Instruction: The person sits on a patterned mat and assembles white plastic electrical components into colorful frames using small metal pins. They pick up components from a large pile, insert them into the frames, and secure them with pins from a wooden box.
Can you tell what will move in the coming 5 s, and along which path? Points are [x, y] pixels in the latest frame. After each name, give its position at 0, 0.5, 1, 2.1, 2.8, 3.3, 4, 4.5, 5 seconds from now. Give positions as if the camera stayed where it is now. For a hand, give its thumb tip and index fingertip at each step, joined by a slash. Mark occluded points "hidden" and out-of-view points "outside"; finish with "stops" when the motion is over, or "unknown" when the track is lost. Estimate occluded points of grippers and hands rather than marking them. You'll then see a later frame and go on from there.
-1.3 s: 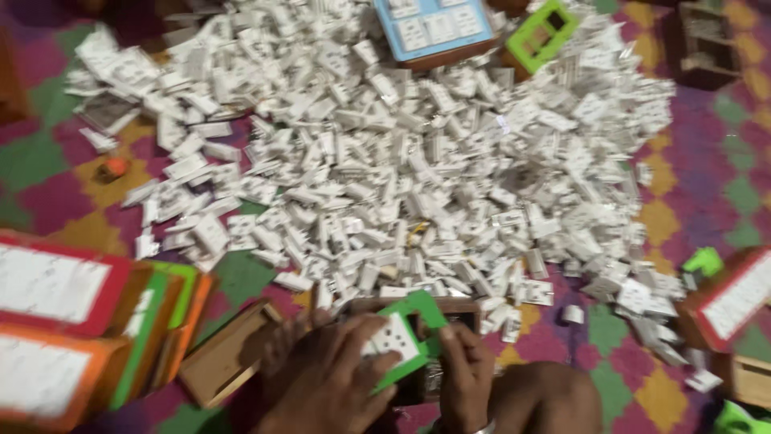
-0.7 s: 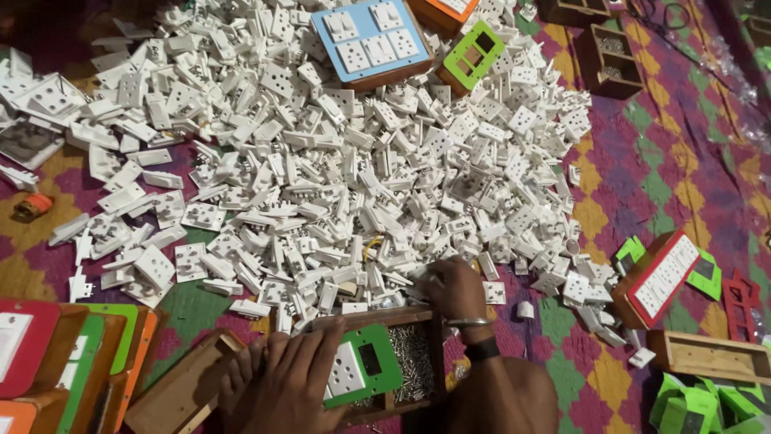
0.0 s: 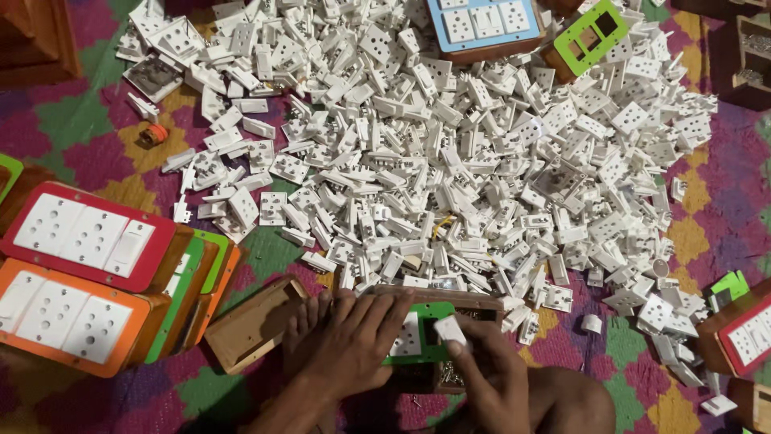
white plastic switch: [449, 332] [436, 343] [436, 333] [430, 322] stops
small metal pin: hidden hidden hidden hidden hidden [458, 339] [463, 346] [434, 345] [431, 337]
right hand: [456, 347]/[456, 320] [438, 342]/[431, 316] [433, 338]/[443, 322] [424, 324]/[438, 321] [463, 347]/[458, 337] [466, 346]/[465, 330] [472, 349]/[472, 337] [442, 351]/[439, 342] [435, 340]/[462, 322]

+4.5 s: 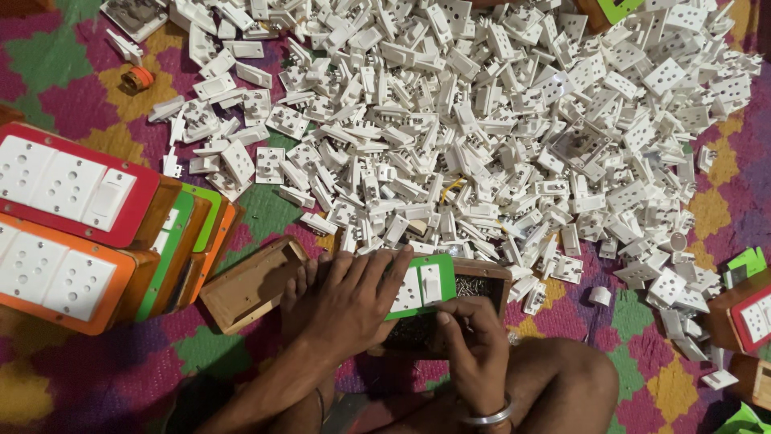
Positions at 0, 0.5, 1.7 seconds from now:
right hand: [443, 316]/[441, 307] [437, 305]/[466, 288] [437, 290]/[440, 278]

